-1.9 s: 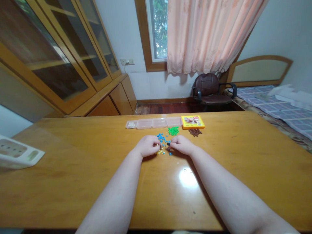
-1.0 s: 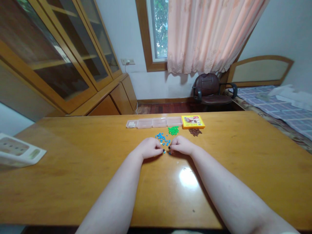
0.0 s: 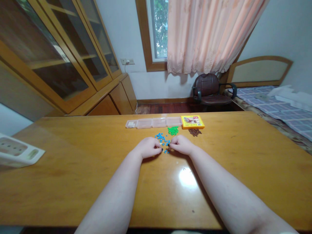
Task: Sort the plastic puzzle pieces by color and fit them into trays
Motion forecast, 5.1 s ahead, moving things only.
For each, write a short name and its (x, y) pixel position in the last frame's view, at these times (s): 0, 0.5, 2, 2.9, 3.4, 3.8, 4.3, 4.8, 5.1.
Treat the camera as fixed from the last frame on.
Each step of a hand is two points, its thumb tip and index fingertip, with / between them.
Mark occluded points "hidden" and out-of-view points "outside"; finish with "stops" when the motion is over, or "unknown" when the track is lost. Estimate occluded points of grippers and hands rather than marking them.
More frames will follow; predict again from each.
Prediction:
left hand: (161, 150)/(157, 155) (162, 151)/(160, 156) (156, 145)/(159, 146) (155, 144)/(157, 147) (154, 142)/(159, 141) (156, 142)/(161, 140) (159, 143)/(164, 141) (158, 140)/(159, 132) (162, 146)/(161, 148)
right hand: (169, 146)/(172, 152) (170, 148)/(171, 153) (170, 138)/(175, 145) (171, 137)/(175, 145) (167, 142)/(165, 142) (167, 140)/(166, 139) (168, 140)/(164, 134) (168, 141)/(166, 143) (165, 145)/(163, 145)

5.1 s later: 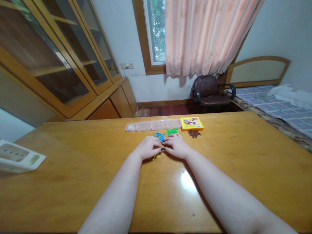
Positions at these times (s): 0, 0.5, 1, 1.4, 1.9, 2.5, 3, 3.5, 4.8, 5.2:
bright yellow puzzle pieces: (154, 158) (154, 158) (154, 158) (154, 158) (154, 158) (154, 158) (159, 155) hidden (162, 153) (162, 153)
cream puzzle pieces: (158, 156) (158, 156) (158, 156) (158, 156) (158, 156) (158, 156) (162, 154) (172, 150) (165, 151) (165, 151)
left hand: (162, 148)/(161, 151) (158, 142)/(161, 139) (159, 141)/(160, 143) (157, 142)/(160, 140) (155, 139)/(156, 138) (153, 138)/(155, 137) (164, 153)/(151, 144) (171, 152)/(175, 143) (156, 151)/(160, 149) (156, 150)/(159, 148)
right hand: (164, 148)/(163, 148) (165, 145)/(163, 136) (162, 146)/(161, 136) (162, 145)/(160, 142) (162, 145)/(161, 137) (166, 139)/(164, 140) (170, 135)/(170, 143) (173, 133)/(173, 140) (164, 144)/(166, 148) (163, 144)/(165, 149)

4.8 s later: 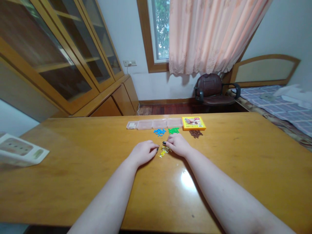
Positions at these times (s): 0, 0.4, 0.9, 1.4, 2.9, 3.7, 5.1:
bright yellow puzzle pieces: (163, 153) (163, 153) (162, 152) (160, 150) (158, 147) (157, 146) hidden
left hand: (157, 150)/(161, 148) (156, 150)/(160, 147) (157, 149)/(161, 147) (158, 156)/(163, 156) (154, 157)/(160, 159) (154, 155)/(163, 149) (167, 156)/(170, 144)
right hand: (164, 143)/(167, 147) (164, 144)/(166, 148) (163, 146)/(164, 150) (164, 144)/(166, 150) (162, 151)/(167, 157) (166, 138)/(167, 146) (170, 136)/(172, 145)

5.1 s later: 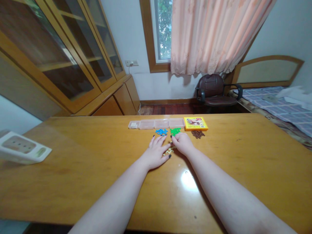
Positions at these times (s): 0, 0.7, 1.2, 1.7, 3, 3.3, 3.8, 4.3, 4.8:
left hand: (169, 156)/(172, 144) (164, 150)/(166, 148) (162, 151)/(166, 142) (162, 148)/(162, 139) (161, 149)/(163, 144) (158, 148)/(163, 147) (157, 149)/(162, 150) (155, 147)/(159, 146) (167, 158)/(175, 152)
right hand: (172, 136)/(173, 145) (170, 137)/(173, 146) (169, 137)/(170, 144) (168, 139)/(170, 146) (169, 139)/(170, 145) (167, 141)/(168, 146) (166, 145)/(167, 149) (166, 146)/(164, 148) (171, 136)/(169, 140)

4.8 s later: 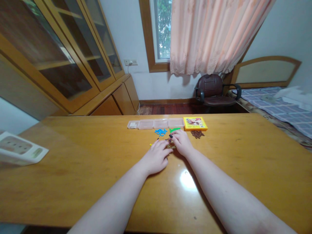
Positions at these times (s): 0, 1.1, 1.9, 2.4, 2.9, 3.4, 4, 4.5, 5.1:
bright yellow puzzle pieces: (152, 144) (152, 144) (152, 144) (152, 144) (155, 145) (155, 145) (152, 145) (156, 145) (143, 140)
left hand: (166, 158)/(174, 153) (163, 161)/(166, 161) (162, 163)/(166, 160) (165, 174)/(164, 165) (157, 163)/(155, 151) (146, 162)/(144, 152) (166, 160)/(165, 145) (158, 151)/(157, 139) (150, 151)/(147, 138)
right hand: (170, 136)/(168, 140) (169, 138)/(168, 145) (164, 147)/(167, 153) (165, 148)/(168, 153) (165, 146)/(169, 151) (166, 142)/(171, 148) (174, 132)/(170, 139) (177, 131)/(171, 134) (176, 131)/(171, 135)

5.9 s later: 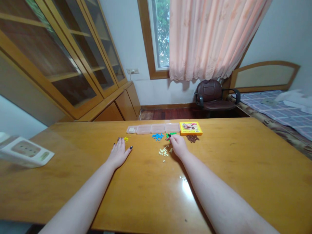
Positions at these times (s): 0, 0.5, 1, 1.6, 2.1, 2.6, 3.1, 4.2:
cream puzzle pieces: (164, 151) (164, 151) hidden hidden hidden (140, 140) (142, 137) (143, 135)
left hand: (130, 146)/(123, 138) (136, 144)/(130, 134) (172, 160)/(175, 147) (154, 168)/(156, 152) (148, 145)/(144, 134) (142, 155)/(140, 146) (146, 151)/(143, 139) (151, 149)/(147, 139)
right hand: (170, 136)/(167, 140) (172, 136)/(167, 140) (178, 132)/(172, 135) (173, 135)/(169, 139) stops

